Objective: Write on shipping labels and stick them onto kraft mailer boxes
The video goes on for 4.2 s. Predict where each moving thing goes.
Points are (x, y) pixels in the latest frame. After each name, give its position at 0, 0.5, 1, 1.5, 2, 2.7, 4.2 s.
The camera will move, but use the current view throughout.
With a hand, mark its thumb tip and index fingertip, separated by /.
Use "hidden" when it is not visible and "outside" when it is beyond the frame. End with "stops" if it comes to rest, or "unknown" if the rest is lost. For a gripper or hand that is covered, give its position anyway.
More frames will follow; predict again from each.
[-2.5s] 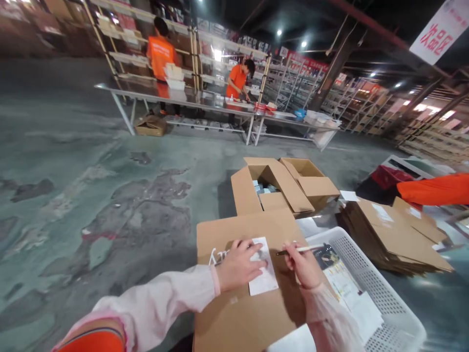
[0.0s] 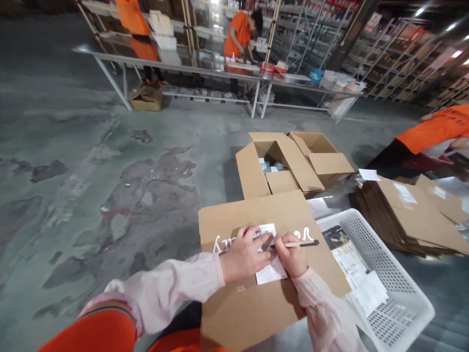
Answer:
white pen with black ends: (295, 244) (296, 244) (297, 245) (297, 243) (306, 248) (302, 245) (300, 243)
right hand: (277, 234)/(284, 251) (278, 234)/(283, 251) (282, 234)/(286, 251) (282, 232)/(288, 250) (287, 234)/(293, 252) stops

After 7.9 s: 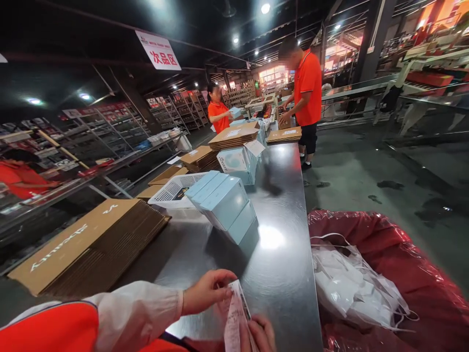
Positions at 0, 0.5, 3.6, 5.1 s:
white shipping label: (234, 318) (212, 310) (59, 296) hidden
flat kraft mailer box: (77, 240) (77, 240) (67, 282) outside
left hand: (231, 295)/(237, 281) (203, 298)/(198, 301) unknown

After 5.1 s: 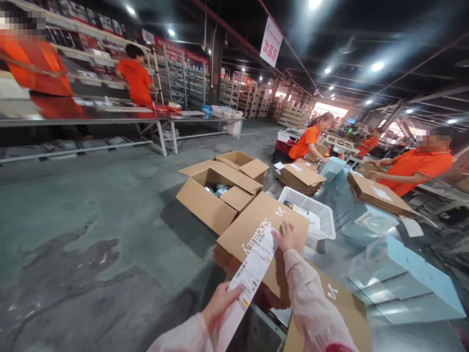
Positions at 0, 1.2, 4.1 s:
flat kraft mailer box: (264, 240) (317, 278) outside
strip of shipping labels: (245, 286) (281, 271) (245, 275)
left hand: (245, 286)/(246, 289) (282, 273)/(268, 263) (254, 258)/(262, 277)
right hand: (276, 230)/(283, 223) outside/(393, 344) (309, 302)/(300, 306)

